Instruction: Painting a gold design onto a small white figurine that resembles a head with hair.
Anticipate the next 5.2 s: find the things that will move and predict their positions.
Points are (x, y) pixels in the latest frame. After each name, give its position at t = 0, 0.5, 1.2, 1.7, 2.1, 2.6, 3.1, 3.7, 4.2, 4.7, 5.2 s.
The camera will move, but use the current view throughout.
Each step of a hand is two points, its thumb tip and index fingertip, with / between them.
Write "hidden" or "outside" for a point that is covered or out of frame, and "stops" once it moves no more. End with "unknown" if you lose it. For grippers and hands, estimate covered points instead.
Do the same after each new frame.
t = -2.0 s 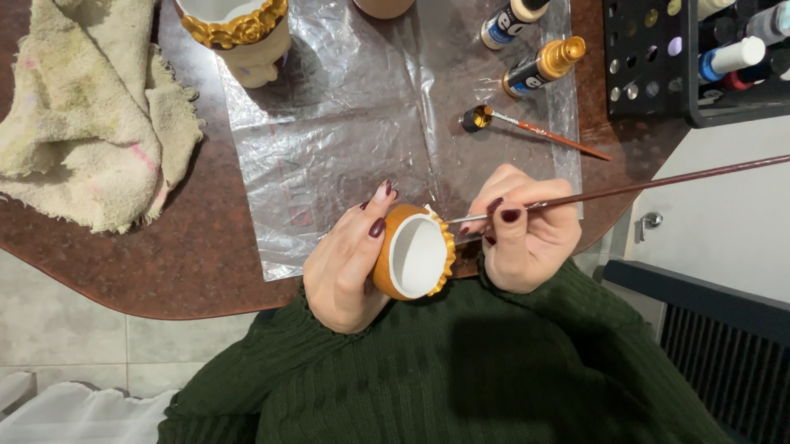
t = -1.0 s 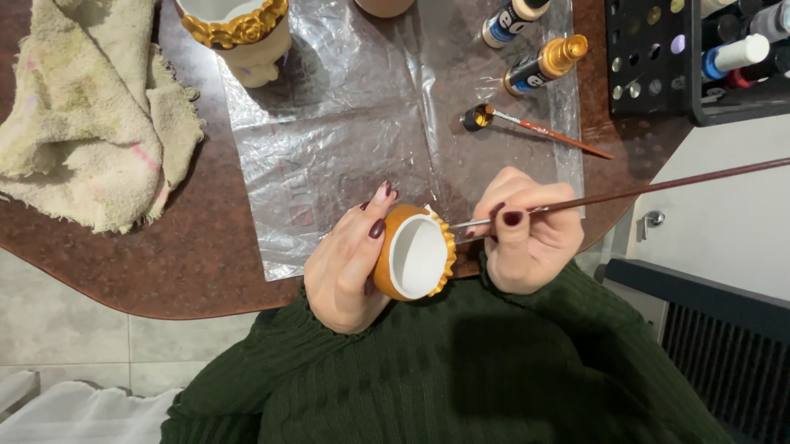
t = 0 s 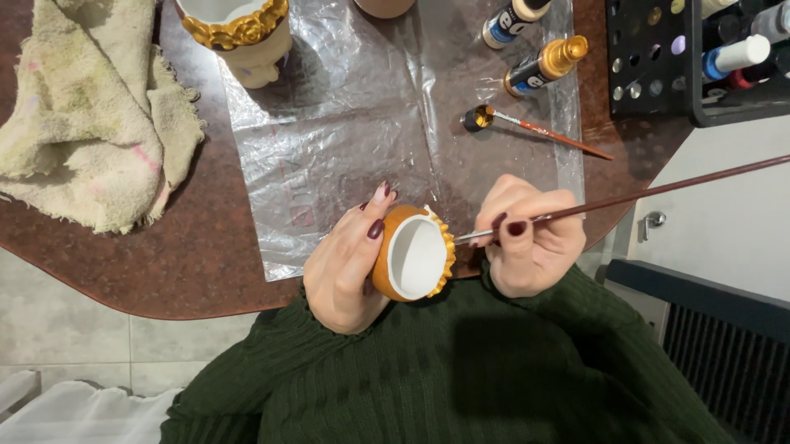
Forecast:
girl figurine pot with brown hair, gold flower crown and pink dress: (413, 253) (412, 253) (401, 255) (376, 249) (397, 232) (403, 232) (404, 229) (404, 256) stops
long thin dark brown paintbrush: (622, 199) (621, 200) (664, 206) (658, 221) (785, 34) (705, 32) (741, 154) (585, 276) (576, 274) (580, 277) (578, 279)
left hand: (424, 245)/(371, 229) (424, 246)/(374, 227) (428, 266)/(365, 215) (389, 306)/(394, 192) (405, 268)/(433, 199) (410, 266)/(438, 203) (396, 257)/(434, 202) (403, 303)/(434, 215) (401, 306)/(433, 220) stops
right hand: (518, 218)/(517, 212) (512, 223)/(514, 216) (571, 202)/(569, 195) (602, 207)/(594, 195) (642, 24)/(648, 39) (596, 20)/(605, 33) (656, 122)/(658, 121) (509, 253)/(514, 240) (498, 251)/(501, 241) (498, 252)/(501, 242) (497, 254)/(496, 245)

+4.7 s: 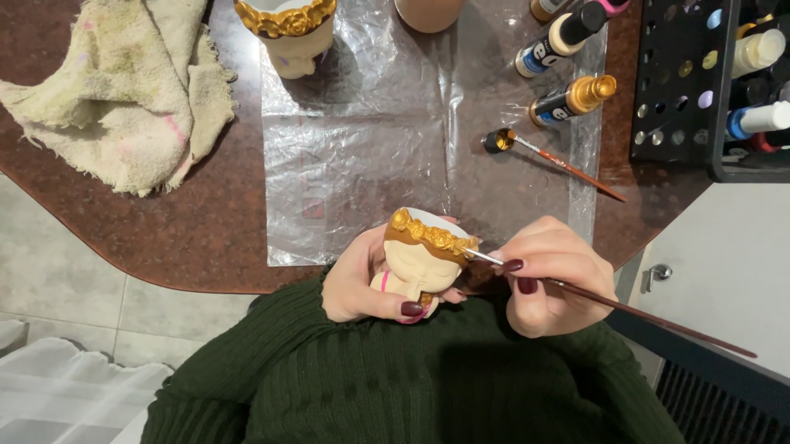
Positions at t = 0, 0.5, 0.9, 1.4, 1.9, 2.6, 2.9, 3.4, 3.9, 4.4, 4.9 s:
girl figurine pot with brown hair, gold flower crown and pink dress: (420, 261) (422, 263) (422, 264) (420, 223) stops
long thin dark brown paintbrush: (596, 298) (595, 300) (601, 296) (553, 288) (522, 282) stops
left hand: (415, 311)/(451, 227) (417, 312)/(454, 233) (418, 312)/(455, 231) (435, 246)/(440, 203) stops
right hand: (517, 266)/(522, 257) (516, 268)/(517, 259) (525, 266)/(530, 255) (500, 237)/(512, 230) (469, 228)/(488, 234) stops

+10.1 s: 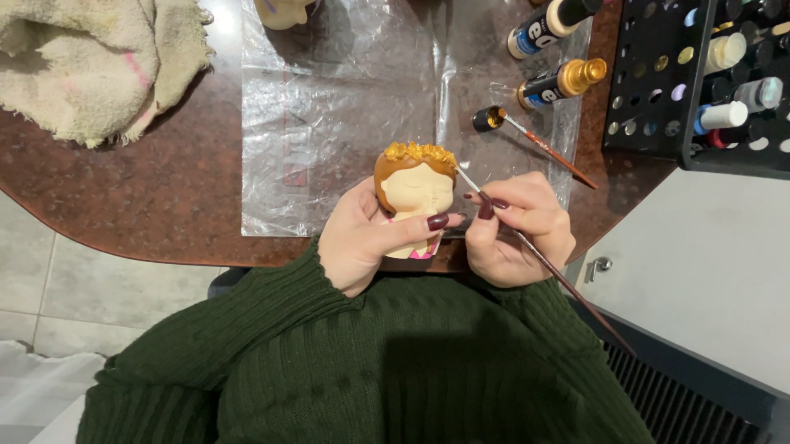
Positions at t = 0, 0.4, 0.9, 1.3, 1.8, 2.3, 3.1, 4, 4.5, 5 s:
girl figurine pot with brown hair, gold flower crown and pink dress: (415, 196) (414, 196) (415, 198) (415, 199) (425, 255) (438, 268) (428, 222) (428, 215) (433, 210) (427, 210)
long thin dark brown paintbrush: (539, 255) (536, 256) (537, 259) (571, 262) (518, 260) (551, 287) (762, 111) (709, 139) (737, 179) (597, 286)
left hand: (429, 219)/(436, 180) (430, 221)/(437, 182) (432, 221)/(436, 179) (424, 227)/(435, 178) (430, 314)/(466, 206) (417, 341)/(467, 234) (432, 261)/(429, 213) (428, 239)/(428, 209) (430, 236)/(431, 208) (438, 243)/(416, 197)
right hand: (480, 204)/(506, 208) (475, 204)/(500, 208) (476, 205)/(502, 210) (521, 209)/(548, 218) (422, 322)/(541, 191) (424, 305)/(539, 231) (755, 100)/(729, 95) (660, 80)/(656, 77) (716, 140)/(703, 127) (528, 244)/(551, 239)

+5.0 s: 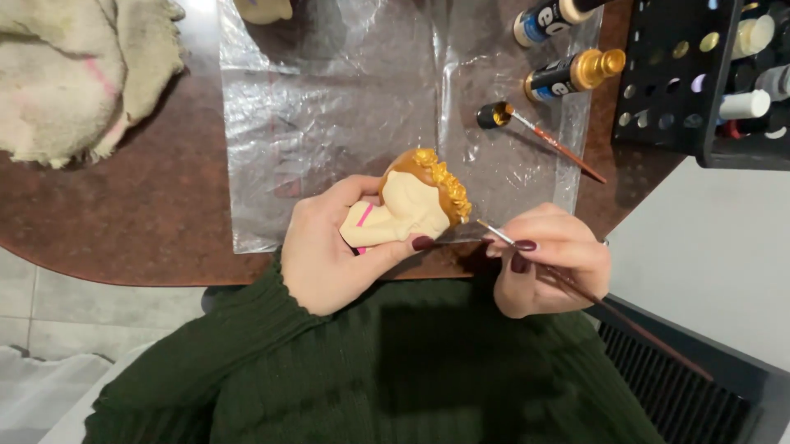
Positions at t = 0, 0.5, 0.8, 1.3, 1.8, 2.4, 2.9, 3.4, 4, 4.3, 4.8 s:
girl figurine pot with brown hair, gold flower crown and pink dress: (406, 207) (407, 211) (409, 215) (418, 240) (414, 237) stops
long thin dark brown paintbrush: (585, 294) (567, 296) (569, 297) (607, 190) (579, 142) (583, 140) (582, 183) (586, 200) (587, 189) (589, 196) (587, 190)
left hand: (419, 243)/(395, 192) (409, 250)/(404, 206) (406, 254)/(405, 214) (392, 231)/(419, 245) (387, 232)/(415, 244) (385, 232)/(415, 243) (384, 232)/(416, 247) (385, 234)/(416, 247) (386, 233)/(415, 247) (388, 236)/(416, 246) (386, 241)/(416, 245)
right hand: (514, 246)/(537, 241) (502, 250)/(517, 246) (507, 253)/(523, 249) (535, 218)/(534, 192) (493, 190)/(494, 176) (487, 183)/(490, 174) (482, 206)/(484, 187) (474, 216)/(482, 195) (482, 211)/(488, 190) (489, 213)/(495, 194) (491, 205)/(497, 193)

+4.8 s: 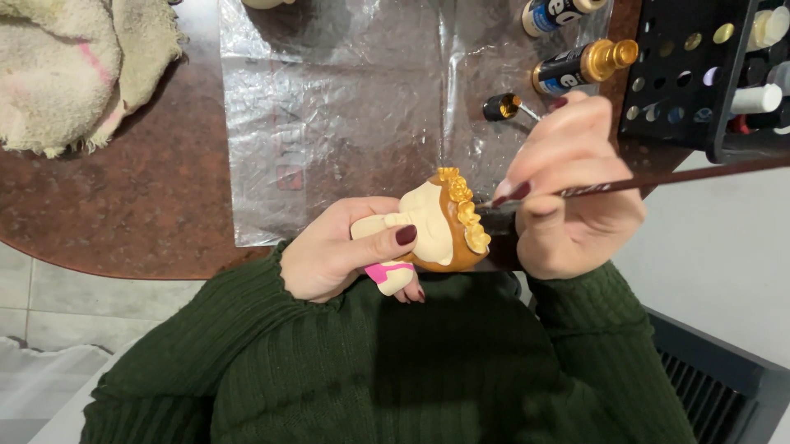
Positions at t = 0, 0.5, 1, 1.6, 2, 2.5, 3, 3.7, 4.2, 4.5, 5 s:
girl figurine pot with brown hair, gold flower crown and pink dress: (427, 229) (430, 232) (431, 238) (433, 238) (435, 254) (435, 268) (430, 256) (429, 256) (425, 247) (417, 223) (426, 231)
long thin dark brown paintbrush: (630, 184) (648, 177) (628, 187) (628, 185) (695, 189) (689, 194) (607, 323) (598, 340) (694, 290) (608, 337) (656, 282)
left hand: (404, 231)/(431, 235) (413, 242)/(430, 240) (415, 251)/(429, 248) (417, 251)/(430, 248) (429, 298)/(435, 242) (421, 316)/(440, 248) (428, 300)/(432, 243) (427, 300)/(431, 243) (430, 288)/(407, 198) (434, 255)/(395, 173) (433, 281)/(426, 204)
right hand: (527, 198)/(528, 185) (554, 196)/(555, 172) (518, 201)/(520, 185) (518, 199)/(518, 182) (654, 194)/(648, 174) (646, 209)/(646, 182) (542, 279)/(571, 289) (537, 287)/(546, 292) (667, 295)/(648, 274) (556, 287)/(573, 297) (588, 259)/(603, 250)

